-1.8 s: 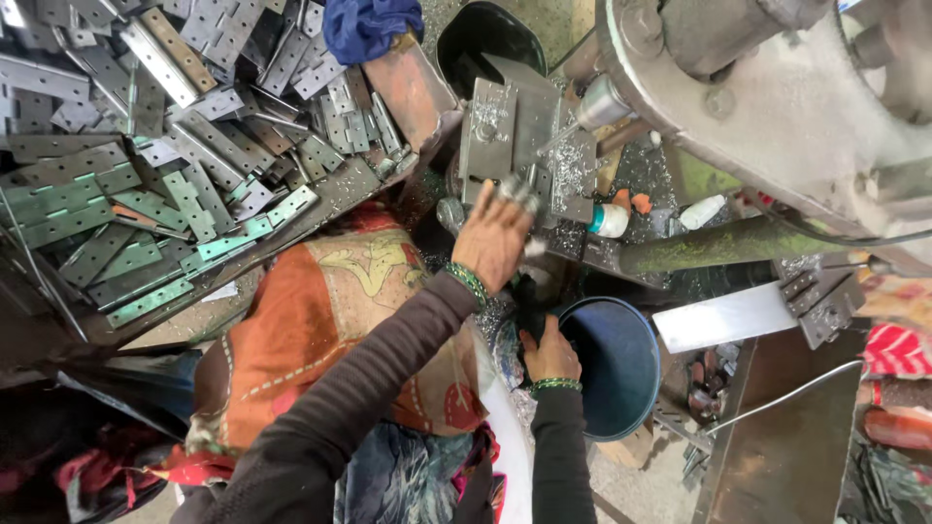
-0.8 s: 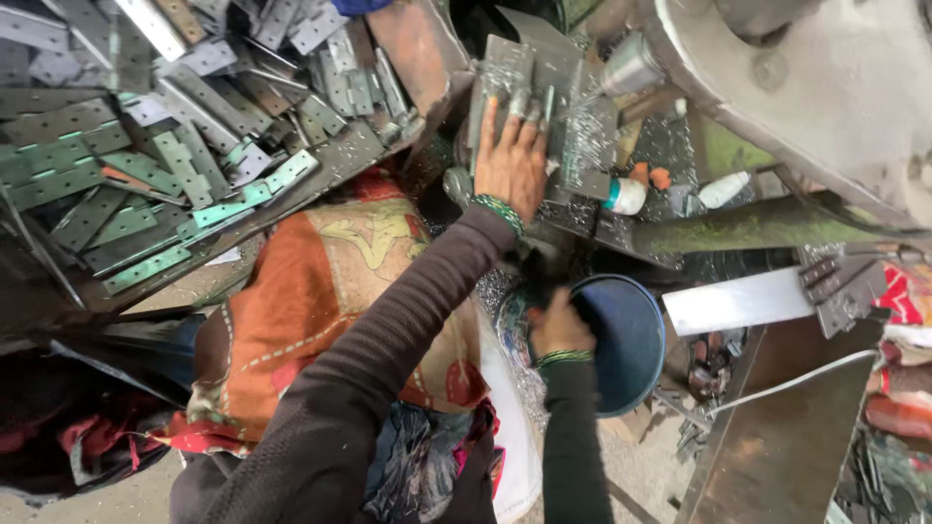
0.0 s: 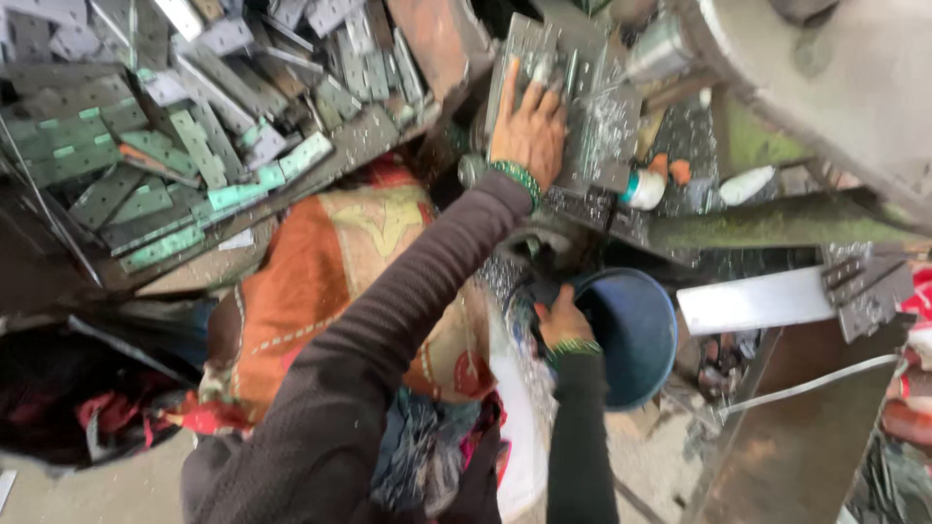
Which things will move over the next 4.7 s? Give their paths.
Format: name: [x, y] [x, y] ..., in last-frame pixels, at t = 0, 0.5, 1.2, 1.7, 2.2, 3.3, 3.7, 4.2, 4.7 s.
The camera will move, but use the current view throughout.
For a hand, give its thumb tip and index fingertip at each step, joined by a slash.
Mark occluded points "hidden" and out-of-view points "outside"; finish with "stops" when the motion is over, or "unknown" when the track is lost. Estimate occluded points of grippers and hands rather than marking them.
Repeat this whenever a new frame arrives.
cloth-wrapped drill press lever: [545, 279] [537, 279] [556, 314] [553, 312] [564, 282] [553, 283] [533, 284] [524, 287] [526, 281]
steel butt hinge: [566, 82] [575, 67] [586, 268] [551, 198] [551, 146] [537, 147] [537, 145] [537, 135] [544, 115]
left hand: [564, 129]/[557, 107] [561, 103]/[569, 69] [553, 266]/[570, 257] [579, 250]/[588, 228] [544, 189]/[544, 153] [530, 198]/[529, 172] [525, 195]/[525, 165] [528, 190]/[528, 159] [538, 169]/[531, 143]
right hand: [543, 310]/[567, 293] [531, 305]/[557, 288] [550, 343]/[579, 324] [543, 328]/[572, 311] [560, 307]/[588, 293] [552, 311]/[577, 291] [528, 308]/[554, 289] [518, 314]/[550, 292] [514, 302]/[546, 281]

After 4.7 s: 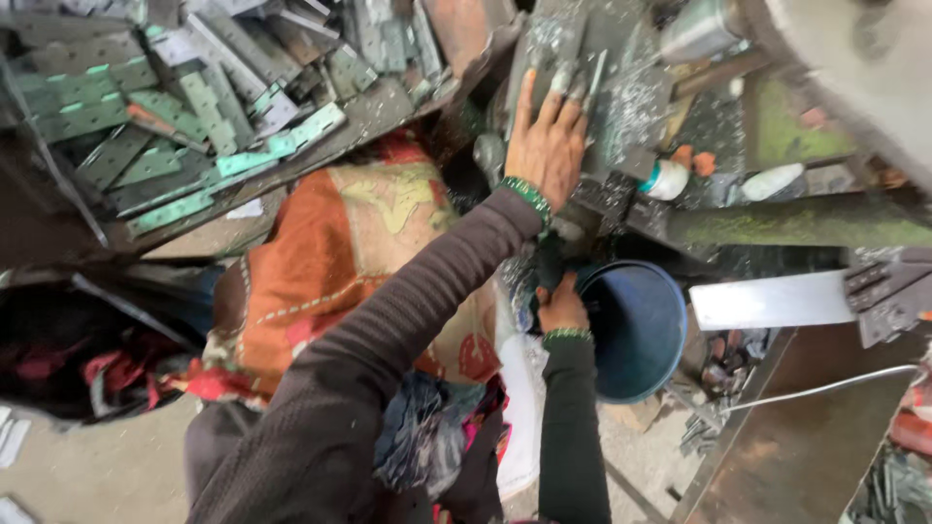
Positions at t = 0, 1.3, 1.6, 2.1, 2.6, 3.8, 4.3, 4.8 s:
steel butt hinge: [593, 82] [595, 50] [570, 47] hidden hidden hidden hidden hidden
steel butt hinge: [233, 55] [233, 55] [233, 55] [227, 33] [136, 21] [560, 110] [560, 100] [563, 84]
left hand: [581, 141]/[574, 113] [578, 118]/[578, 106] [588, 127]/[588, 92] [288, 75]/[276, 38] [173, 67]/[177, 65] [567, 172]/[555, 119] [545, 152]/[551, 118] [549, 142]/[550, 112]
right hand: [534, 285]/[569, 265] [559, 300]/[585, 281] [556, 300]/[586, 277] [551, 288]/[574, 272] [530, 296]/[553, 279] [556, 299]/[584, 280] [553, 306]/[575, 288] [543, 308]/[570, 291]

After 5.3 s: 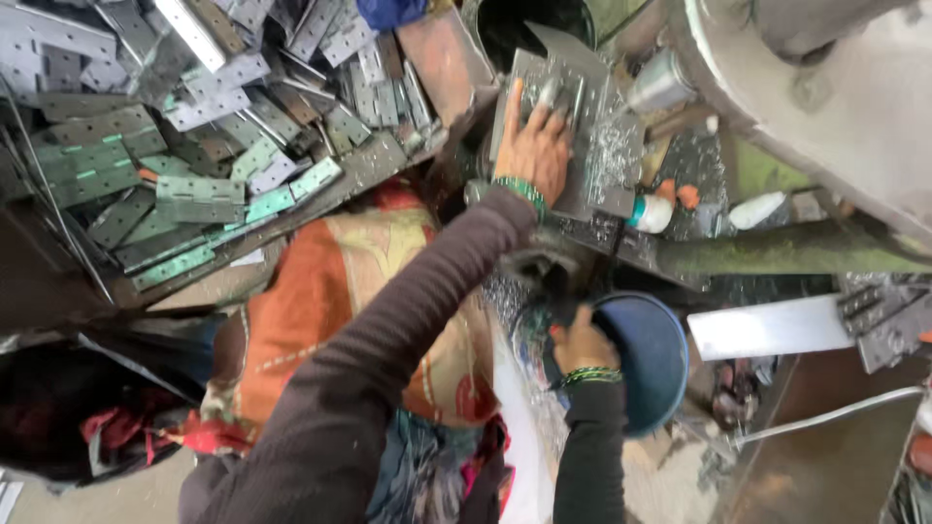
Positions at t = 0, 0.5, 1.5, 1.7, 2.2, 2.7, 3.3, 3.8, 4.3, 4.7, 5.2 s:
cloth-wrapped drill press lever: [562, 301] [548, 305] [567, 318] [569, 307] [552, 316] [537, 315] [541, 309] [536, 320] [539, 319] [567, 310] [559, 314]
steel butt hinge: [572, 106] [575, 102] [561, 198] [553, 184] [552, 166] [546, 171] [551, 162] [552, 148] [559, 145] [567, 121] [369, 194]
left hand: [563, 151]/[563, 123] [562, 134]/[564, 104] [586, 252]/[590, 227] [550, 233]/[555, 186] [549, 212]/[551, 194] [545, 215]/[548, 185] [553, 213]/[551, 177] [556, 190]/[552, 156] [564, 173]/[561, 148] [568, 165]/[560, 150] [407, 214]/[382, 177]
right hand: [557, 336]/[584, 315] [543, 333]/[571, 314] [557, 337]/[586, 322] [556, 334]/[588, 317] [542, 334]/[569, 318] [529, 336]/[563, 312] [527, 331]/[561, 312] [529, 341]/[559, 324] [533, 345]/[559, 332] [565, 347]/[589, 323] [552, 338]/[578, 314]

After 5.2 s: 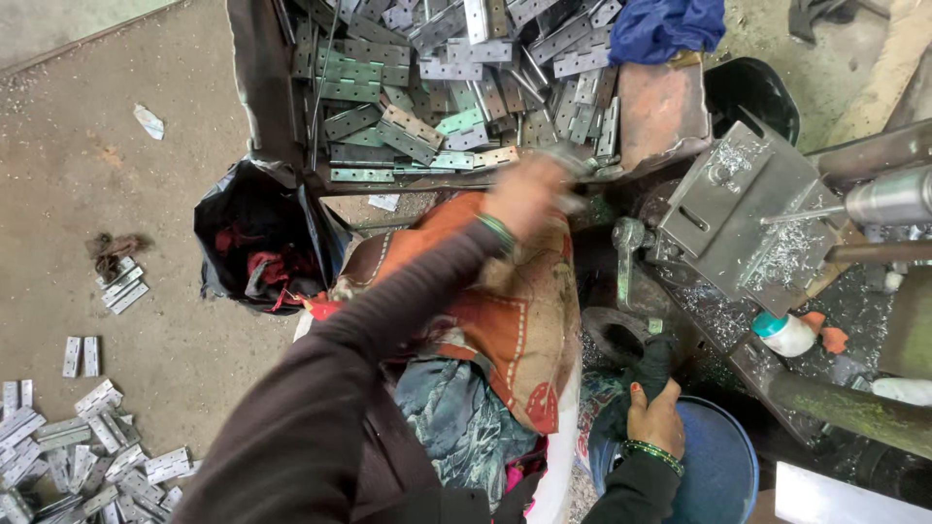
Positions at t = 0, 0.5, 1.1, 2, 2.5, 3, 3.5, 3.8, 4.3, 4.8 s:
cloth-wrapped drill press lever: [654, 368] [645, 363] [631, 366] [637, 363] [652, 364] [661, 365] [647, 369] [617, 362] [623, 362] [633, 369]
steel butt hinge: [411, 134] [386, 110] [571, 167] [734, 222] [729, 223] [726, 229] [727, 217] [738, 205] [749, 191] [760, 184]
left hand: [573, 204]/[571, 163] [423, 146]/[388, 99] [549, 180]/[570, 159] [702, 262]/[721, 229] [695, 261]/[710, 238] [688, 272]/[700, 248] [693, 259]/[704, 240] [708, 243]/[720, 221] [720, 237]/[735, 202] [726, 218]/[741, 194]
right hand: [637, 386]/[673, 379] [626, 378]/[661, 376] [612, 384]/[647, 381] [624, 378]/[657, 380] [628, 392]/[661, 391] [646, 395]/[679, 388] [624, 402]/[658, 396] [599, 377]/[635, 379] [609, 377]/[644, 377] [617, 394]/[654, 391]

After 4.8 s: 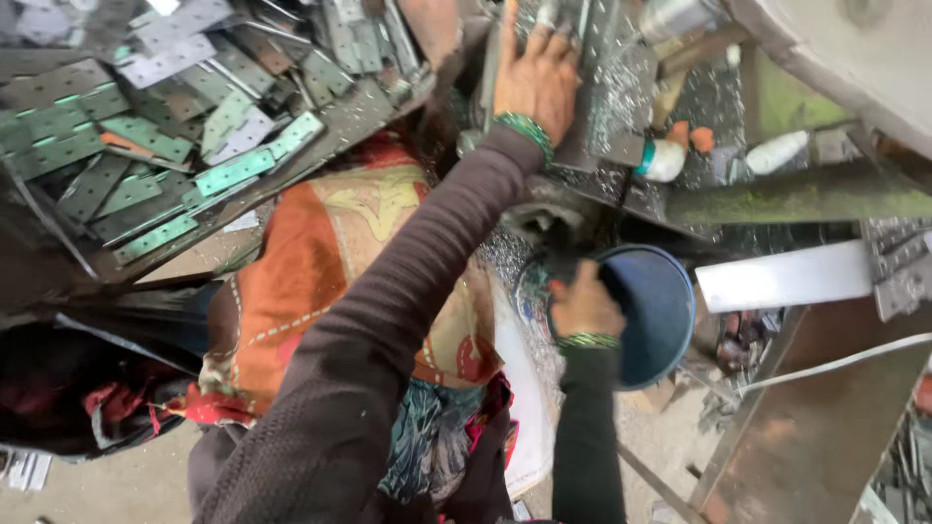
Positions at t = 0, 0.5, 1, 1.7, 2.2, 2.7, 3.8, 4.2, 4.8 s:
cloth-wrapped drill press lever: [561, 259] [569, 273] [564, 263] [578, 251] [563, 260] [553, 261] [547, 257] [563, 264] [557, 261]
steel butt hinge: [580, 25] [568, 74] [594, 150] [561, 95] [560, 89] [564, 67] [576, 28] [556, 35] hidden
steel butt hinge: [237, 127] [237, 127] [237, 127] [237, 127] [237, 127] [237, 127] [237, 127] [237, 127] [216, 117]
left hand: [570, 73]/[572, 38] [552, 144]/[554, 91] [579, 169]/[604, 146] [558, 147]/[550, 132] [551, 134]/[556, 103] [556, 130]/[558, 87] [564, 97]/[562, 70] [579, 92]/[569, 56] [261, 130]/[210, 88]
right hand: [558, 289]/[587, 269] [564, 290]/[591, 271] [556, 291]/[585, 275] [574, 281]/[606, 264] [556, 293]/[583, 274] [541, 284]/[573, 266] [538, 283]/[571, 266] [559, 289]/[587, 266] [549, 285]/[575, 264]

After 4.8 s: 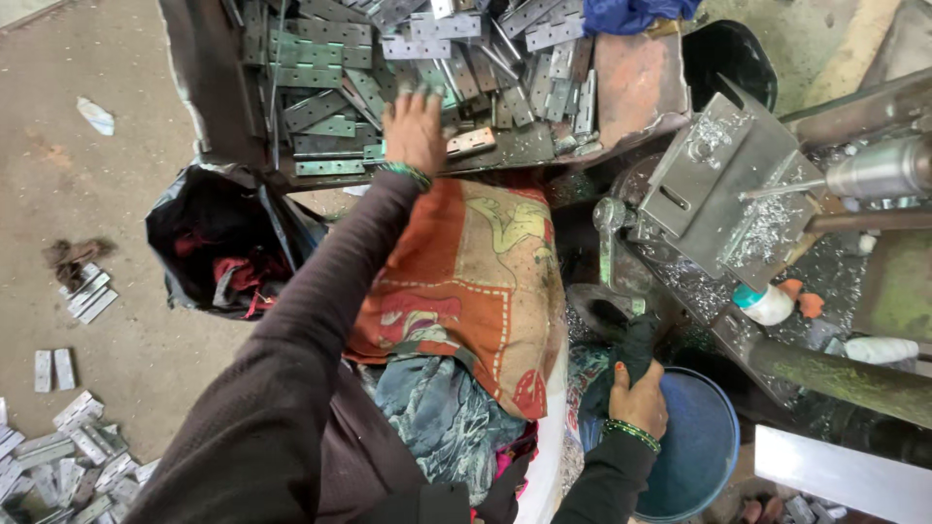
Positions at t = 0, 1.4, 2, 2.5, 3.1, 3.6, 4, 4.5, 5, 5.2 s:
steel butt hinge: [418, 105] [713, 247] [718, 205] [725, 196] [734, 176] [743, 163] [745, 164] [689, 281] [706, 225] [702, 227]
left hand: [452, 129]/[438, 84] [665, 246]/[688, 248] [697, 239]/[717, 209] [703, 231]/[715, 204] [710, 212]/[719, 186] [723, 208]/[732, 176] [721, 211]/[733, 173] [670, 290]/[698, 286] [709, 284]/[724, 258] [697, 268]/[718, 222]
right hand: [620, 367]/[651, 360] [605, 372]/[637, 367] [605, 369]/[638, 367] [624, 384]/[652, 383] [617, 373]/[650, 369] [625, 386]/[654, 380] [608, 373]/[639, 372] [619, 378]/[652, 375] [621, 369]/[653, 367] [621, 366]/[655, 364]

